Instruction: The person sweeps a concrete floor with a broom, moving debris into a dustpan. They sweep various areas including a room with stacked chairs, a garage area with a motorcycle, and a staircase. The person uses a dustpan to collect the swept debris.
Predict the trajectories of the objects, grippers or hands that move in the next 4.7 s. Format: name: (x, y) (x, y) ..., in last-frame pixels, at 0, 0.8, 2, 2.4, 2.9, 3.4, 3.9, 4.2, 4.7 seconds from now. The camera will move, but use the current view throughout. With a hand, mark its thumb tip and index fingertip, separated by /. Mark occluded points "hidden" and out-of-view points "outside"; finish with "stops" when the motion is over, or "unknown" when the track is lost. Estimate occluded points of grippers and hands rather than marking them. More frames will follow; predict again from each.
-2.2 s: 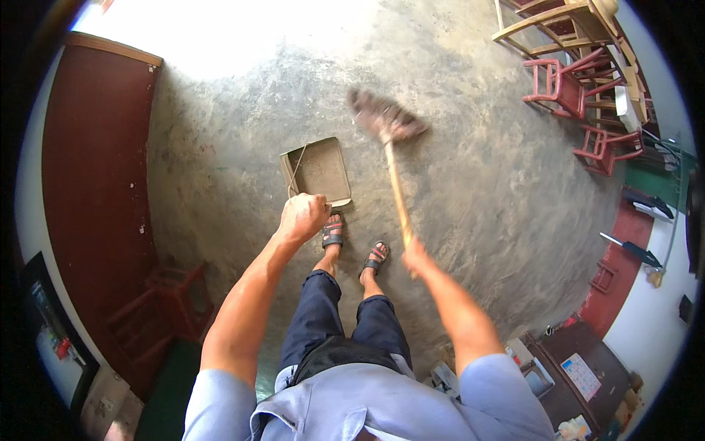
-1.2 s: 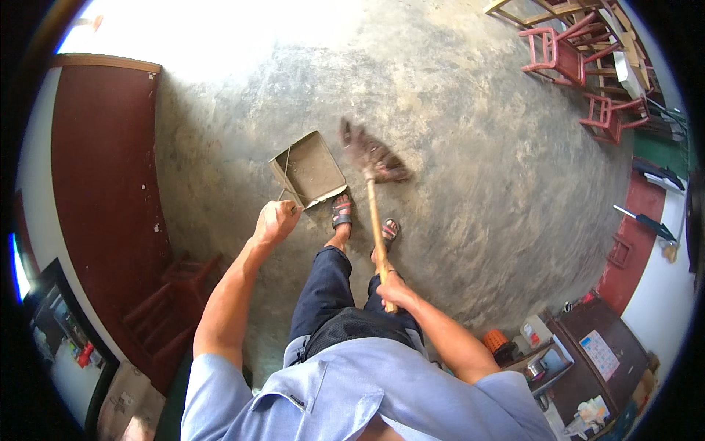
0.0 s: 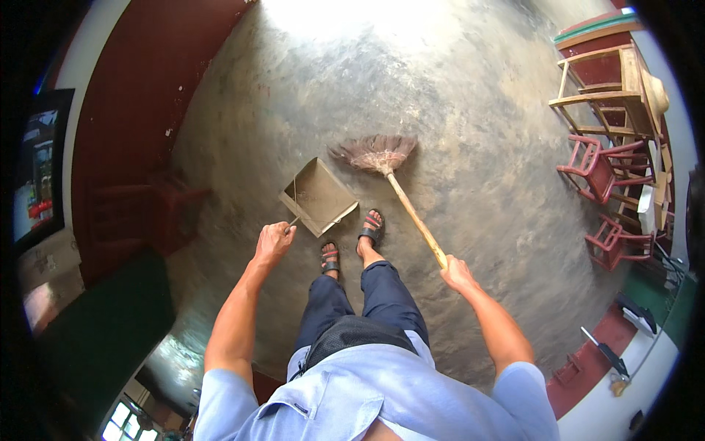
straw broom with wooden handle: (393, 181) (328, 229) (330, 239) (339, 200) (325, 256) (340, 249) (295, 281) (313, 220) (287, 288)
long-handled metal dustpan: (319, 197) (300, 196) (272, 230) (274, 234) (272, 244) (268, 252) (254, 259) (251, 264) (257, 260)
left hand: (294, 228)/(286, 234) (309, 218)/(303, 222) (278, 258)/(274, 261) (275, 256)/(271, 259) (262, 265)/(257, 269) (266, 269)/(261, 270) (252, 279)/(248, 280) (245, 282)/(240, 286) (241, 281)/(237, 285)
right hand: (447, 269)/(449, 260) (381, 314)/(381, 300) (392, 336)/(396, 318) (375, 290)/(378, 268) (388, 342)/(390, 322) (357, 331)/(363, 312) (349, 365)/(352, 344) (347, 299)/(351, 280) (345, 360)/(347, 343)

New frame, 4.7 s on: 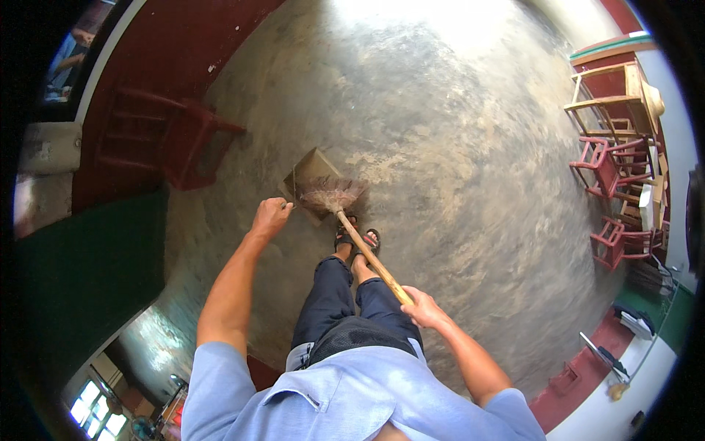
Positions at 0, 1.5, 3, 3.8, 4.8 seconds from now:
straw broom with wooden handle: (344, 219) (371, 151) (366, 177) (427, 92) (405, 145)
long-handled metal dustpan: (316, 180) (287, 197) (327, 154) (334, 145) (306, 160)
left hand: (291, 204)/(282, 210) (276, 219)/(268, 225) (309, 182)/(301, 190) (299, 165)/(290, 174) (280, 188)/(273, 198)
right hand: (406, 308)/(405, 289) (386, 233)/(390, 216) (424, 256)/(420, 237) (449, 165)/(446, 150) (451, 234)/(453, 216)

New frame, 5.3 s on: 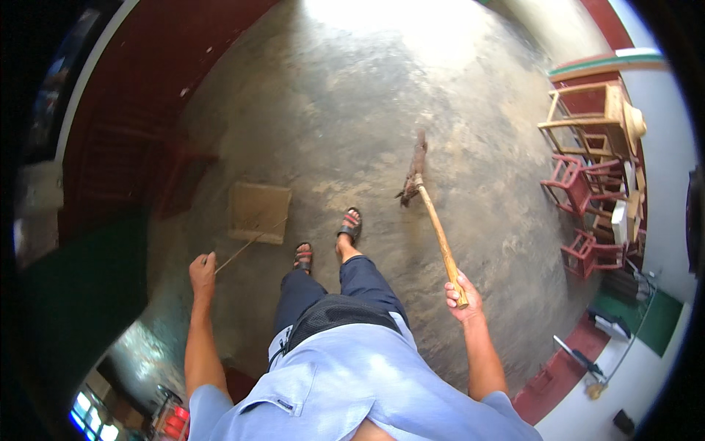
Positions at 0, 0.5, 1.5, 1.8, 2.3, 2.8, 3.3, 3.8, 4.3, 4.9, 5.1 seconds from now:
straw broom with wooden handle: (425, 196) (474, 189) (553, 123) (568, 80) (577, 56) (582, 42) (577, 38) (573, 6) (591, 37) (579, 18) (589, 19)
long-handled metal dustpan: (259, 213) (264, 193) (374, 47) (420, 23) (497, 16) (537, 17) (535, 3) outside outside outside outside
left hand: (212, 255)/(212, 266) (202, 214)/(204, 228) (363, 3)/(360, 9) outside outside outside outside outside outside outside outside
right hand: (461, 278)/(455, 267) (493, 268)/(484, 267) (556, 164)/(553, 163) (576, 117)/(574, 115) (586, 80)/(583, 78) (589, 59)/(586, 57) (576, 40)/(576, 39) (568, 4)/(569, 5) (585, 30)/(585, 32) (574, 10)/(574, 11) (585, 16)/(584, 17)

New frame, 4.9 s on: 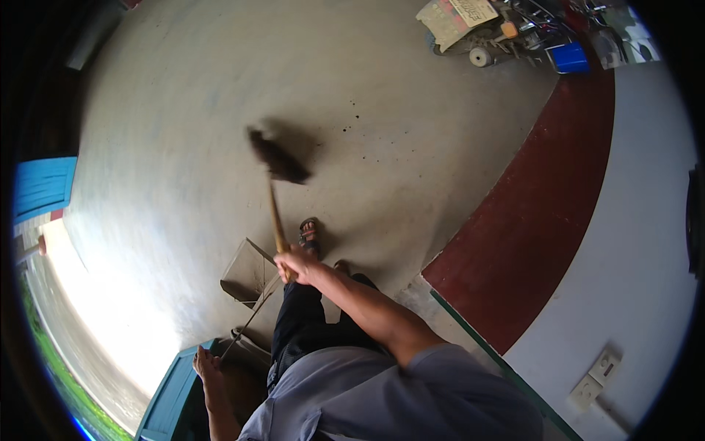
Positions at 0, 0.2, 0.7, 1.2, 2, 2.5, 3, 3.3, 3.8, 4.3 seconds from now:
straw broom with wooden handle: (272, 193) (263, 170) (480, 220) (222, 146) (216, 142) (283, 120) (494, 142) (438, 96) (424, 90) (493, 77)
long-handled metal dustpan: (249, 273) (252, 272) (261, 267) (248, 265) (258, 273) (250, 256) stops
left hand: (198, 346)/(205, 353) (198, 344)/(206, 351) (194, 356)/(202, 363) (193, 351)/(199, 358) (231, 351)/(234, 353) (221, 347)/(223, 348) (228, 300)/(228, 302) (230, 273)/(227, 274) (249, 246)/(245, 247) (223, 287)/(220, 289)
right hand: (277, 259)/(282, 259) (299, 256)/(305, 255) (449, 251)/(454, 256) (265, 227)/(274, 230) (231, 200)/(235, 200) (322, 228)/(327, 225) (470, 172)/(472, 176) (397, 148)/(403, 150) (441, 188)/(442, 182) (475, 112)/(474, 117)

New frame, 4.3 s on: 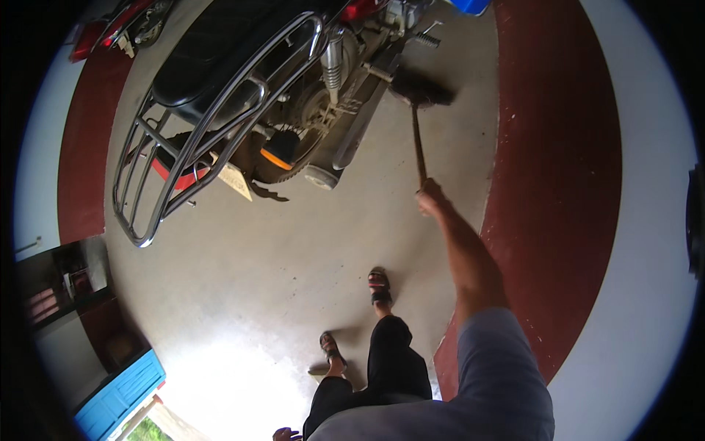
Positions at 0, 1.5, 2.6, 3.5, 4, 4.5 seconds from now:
straw broom with wooden handle: (415, 120) (316, 281) (175, 317) (164, 254) (161, 186) (144, 147)
left hand: (288, 432)/(289, 430) (279, 412)/(282, 409) (260, 413)/(265, 411) (186, 364)/(192, 364) (163, 328)/(168, 328) (134, 275)/(139, 277)
right hand: (418, 193)/(421, 198) (326, 363)/(327, 365) (201, 343)/(205, 343) (173, 304)/(176, 304) (165, 248)/(169, 251) (139, 195)/(140, 197)

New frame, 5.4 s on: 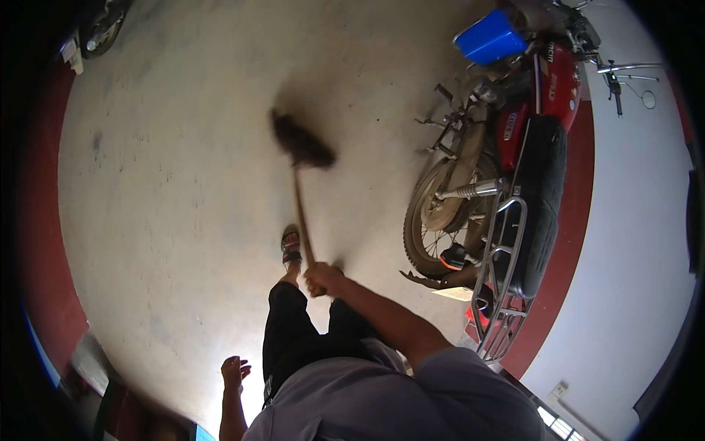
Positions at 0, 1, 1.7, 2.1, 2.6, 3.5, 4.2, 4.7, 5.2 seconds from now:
straw broom with wooden handle: (297, 182) (359, 87) (441, 73) (430, 33) (428, 70) (453, 62) outside outside outside
left hand: (236, 358)/(238, 356) (236, 271)/(237, 272) (170, 155)/(169, 161) (189, 129)/(188, 138) (203, 144)/(202, 153) (239, 80)/(237, 89) (253, 18)/(251, 27) outside outside
right hand: (305, 272)/(309, 273) (343, 169)/(347, 172) (399, 74)/(399, 78) (394, 50)/(394, 53) (369, 85)/(368, 87) (426, 67)/(428, 68) outside outside outside

